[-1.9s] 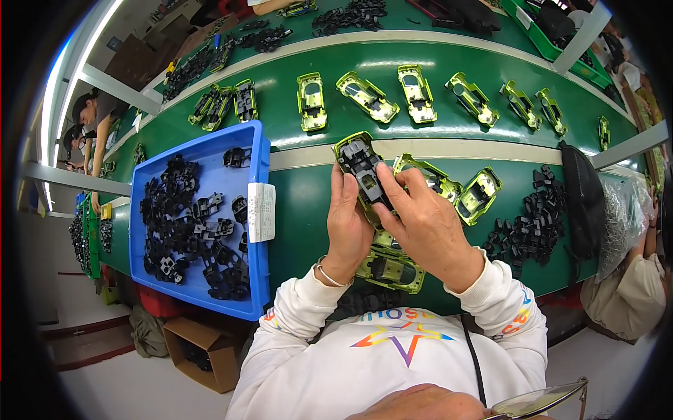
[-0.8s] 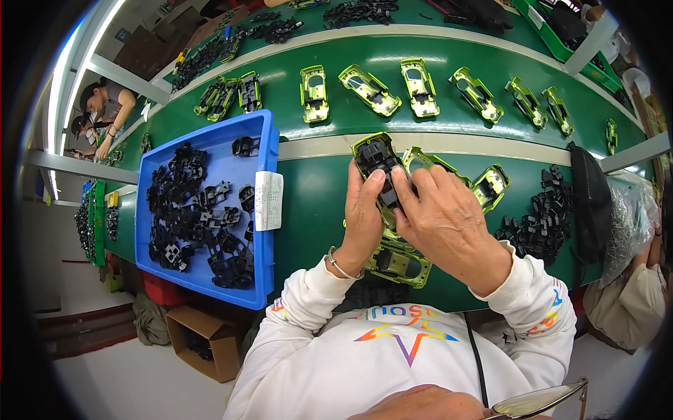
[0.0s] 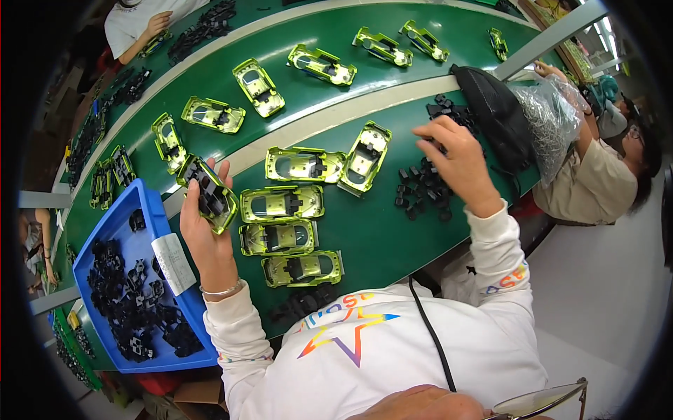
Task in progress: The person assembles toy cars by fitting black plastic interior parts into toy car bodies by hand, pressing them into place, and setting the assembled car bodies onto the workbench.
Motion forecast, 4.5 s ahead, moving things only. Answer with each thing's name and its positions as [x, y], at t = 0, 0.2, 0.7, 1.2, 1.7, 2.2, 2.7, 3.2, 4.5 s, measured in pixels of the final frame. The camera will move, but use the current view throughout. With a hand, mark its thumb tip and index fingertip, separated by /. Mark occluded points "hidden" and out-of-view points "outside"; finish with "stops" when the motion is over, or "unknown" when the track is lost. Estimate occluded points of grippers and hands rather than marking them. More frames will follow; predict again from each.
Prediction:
lime green toy car body: [208, 193] [218, 189] [266, 186] [260, 182] [267, 187] [254, 190] [185, 197] [154, 194] [145, 154]
black plastic car interior: [208, 191] [221, 187] [257, 186] [242, 186] [251, 185] [237, 190] [162, 205] [138, 198] [145, 153]
small black plastic piece: hidden hidden [394, 154] [255, 190] [267, 194] [249, 196] hidden hidden hidden
lime green toy car body: [169, 143] [169, 143] [169, 143] [169, 143] [169, 143] [169, 143] [169, 143] [161, 148] [364, 125]
lime green toy car body: [213, 114] [213, 114] [213, 114] [213, 114] [213, 114] [213, 114] [180, 120] [178, 110] [404, 120]
left hand: [191, 184]/[203, 167] [203, 174]/[212, 158] [226, 178]/[256, 156] [248, 194]/[242, 159] [260, 197]/[237, 162] [244, 201]/[227, 166] [178, 208]/[151, 187] [145, 200]/[125, 191] [219, 156]/[214, 136]
right hand: [414, 150]/[414, 139] [420, 180]/[418, 171] [405, 158]/[398, 149] [273, 190]/[261, 185] [271, 189]/[268, 170] [252, 190]/[250, 173] [188, 154]/[168, 152] [176, 136]/[175, 136] [334, 312]/[312, 309]

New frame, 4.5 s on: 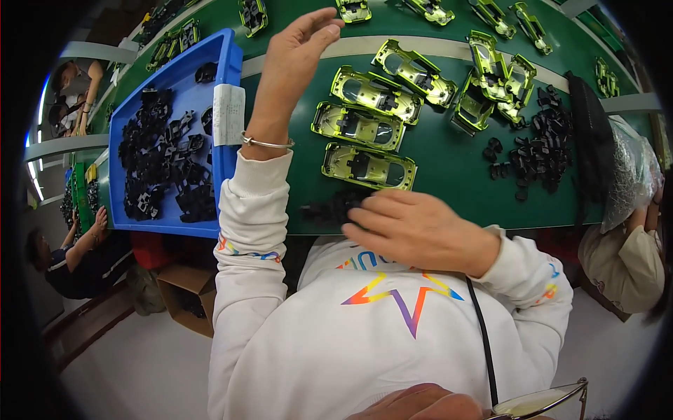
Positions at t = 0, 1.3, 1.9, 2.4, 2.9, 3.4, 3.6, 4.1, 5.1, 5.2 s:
lime green toy car body: [487, 65] [489, 70] [429, 10] [387, 80] [465, 170] [457, 184] stops
lime green toy car body: [352, 7] [352, 7] [352, 7] [352, 7] [352, 7] [352, 7] [314, 8] [323, 25] stops
black plastic car interior: hidden hidden [509, 156] [513, 142] [527, 120] [467, 49] [404, 8] [333, 15] [320, 26] [323, 25]
black plastic car interior: [336, 208] [448, 166] [465, 164] [465, 164] hidden hidden hidden hidden hidden hidden
left hand: [334, 27]/[334, 12] [493, 72]/[463, 45] outside [383, 80]/[386, 73] [475, 162]/[478, 145] [315, 12]/[300, 9] [308, 2]/outside [287, 29]/[318, 6] [288, 38]/[328, 13] [291, 38]/[330, 14]
right hand: [381, 232]/[361, 216] [473, 181]/[466, 148] [519, 150]/[504, 128] [506, 155]/[525, 127] [527, 145]/[540, 113] [476, 73]/[478, 35] [415, 36]/outside [351, 46]/outside [339, 56]/[340, 5] [342, 58]/[338, 5]

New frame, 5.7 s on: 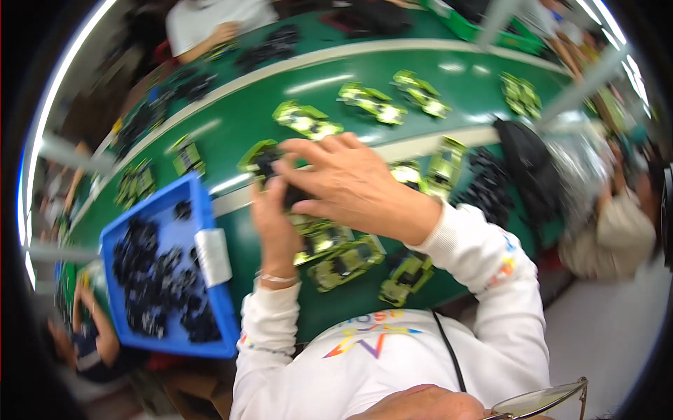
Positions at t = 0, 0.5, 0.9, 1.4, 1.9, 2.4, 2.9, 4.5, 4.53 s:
lime green toy car body: [276, 174] [278, 176] [286, 180] [299, 182] [291, 178] [295, 179] [303, 187] [221, 171] [221, 171]
black plastic car interior: [280, 173] [282, 173] [286, 178] [292, 181] [283, 176] [287, 175] [299, 180] [219, 170] [219, 170]
small black plastic piece: hidden [472, 160] [476, 158] [313, 176] [299, 180] [303, 185] [313, 191] hidden hidden
left hand: [274, 178]/[273, 160] [267, 165]/[271, 152] [277, 170]/[277, 155] [283, 171]/[285, 152] [285, 176]/[286, 146] [290, 182]/[293, 152] [302, 192]/[294, 160] [133, 260]/[126, 268] [134, 260]/[129, 266]
right hand: [306, 206]/[293, 168] [476, 166]/[483, 161] [474, 151]/[479, 148] [323, 175]/[314, 165] [313, 171]/[290, 148] [319, 179]/[309, 164] [312, 183]/[312, 160] [192, 266]/[173, 229] [197, 269]/[172, 230]

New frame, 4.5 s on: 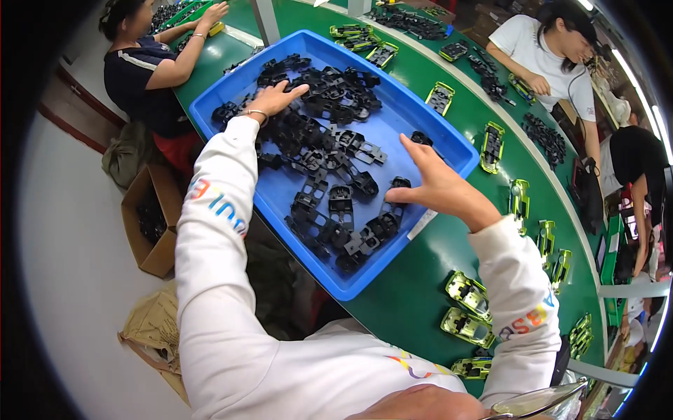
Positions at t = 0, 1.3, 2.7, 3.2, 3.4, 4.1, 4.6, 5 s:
lime green toy car body: [546, 239] [546, 239] [510, 189] [524, 270] [528, 268] [534, 270] [544, 273] [541, 273]
bunch of black plastic car interiors: [318, 136] [524, 268] [454, 330] stops
black plastic car interior: hidden hidden [541, 292] [533, 269] [529, 268] stops
left hand: [313, 87]/[289, 79] [527, 305]/[539, 283] [505, 171]/[503, 170] [514, 223]/[530, 243] [513, 228]/[529, 245] [511, 239]/[528, 251] [517, 241]/[537, 256] [512, 240]/[531, 256]
right hand: [397, 198]/[409, 141] [518, 321]/[537, 291] [557, 303]/[546, 291] [525, 293]/[544, 274] [518, 296]/[539, 282] [513, 294]/[536, 278] [520, 298]/[538, 283] [519, 301]/[536, 282]

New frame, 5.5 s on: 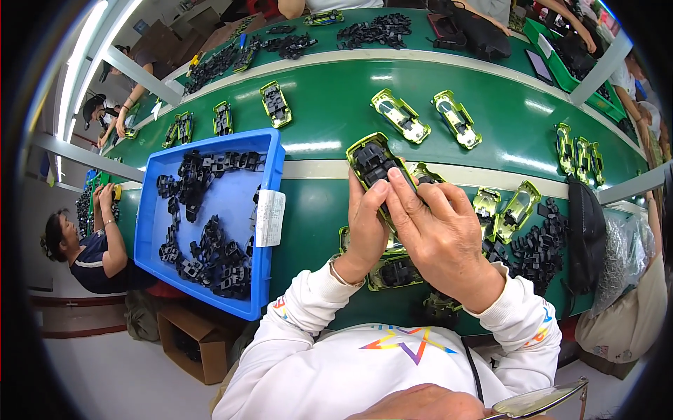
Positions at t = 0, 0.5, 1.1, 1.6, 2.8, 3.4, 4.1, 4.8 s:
lime green toy car body: [381, 176] [389, 175] [400, 171] [408, 183] [409, 190] [400, 181] [405, 178] [388, 169]
black plastic car interior: [379, 171] [390, 170] [401, 167] [410, 178] [409, 185] [398, 175] [403, 171] [387, 160]
small black plastic piece: hidden hidden [533, 230] [538, 240] [506, 218] [412, 179] [410, 180] hidden
left hand: [371, 180]/[385, 156] [376, 161]/[388, 149] [388, 162]/[394, 148] [396, 169]/[402, 158] [387, 168]/[413, 159] [390, 174]/[397, 154] [402, 186]/[393, 149] [384, 168]/[383, 145]
right hand: [411, 222]/[396, 186] [419, 223]/[417, 190] [535, 238]/[538, 226] [535, 243]/[537, 236] [508, 215]/[512, 214] [420, 180]/[414, 172] [420, 186]/[421, 170] [411, 174]/[413, 157]

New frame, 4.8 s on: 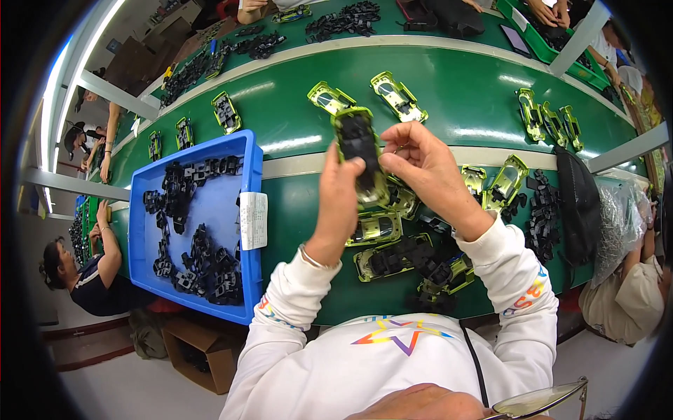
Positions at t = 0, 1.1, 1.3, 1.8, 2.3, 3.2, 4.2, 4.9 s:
lime green toy car body: [361, 156] [265, 108] stops
lime green toy car body: [331, 100] [331, 103] [331, 102] [361, 138] [371, 154] [376, 164] [349, 154] [386, 160]
black plastic car interior: [359, 148] [265, 107] stops
black plastic car interior: hidden [419, 181] [437, 171] [395, 147] [373, 156] [374, 158] [356, 149] [388, 155]
left hand: [359, 157]/[356, 133] [334, 100]/[308, 101] [324, 98]/[320, 99] [327, 126]/[356, 112] [332, 147]/[366, 126] [342, 158]/[380, 146] [352, 145]/[357, 126] [371, 148]/[388, 132]
right hand: [386, 159]/[387, 142] [426, 204]/[429, 175] [440, 195]/[445, 151] [407, 171]/[413, 127] [383, 183]/[392, 137] [392, 194]/[393, 157] [513, 202]/[515, 193] [524, 198]/[524, 187]

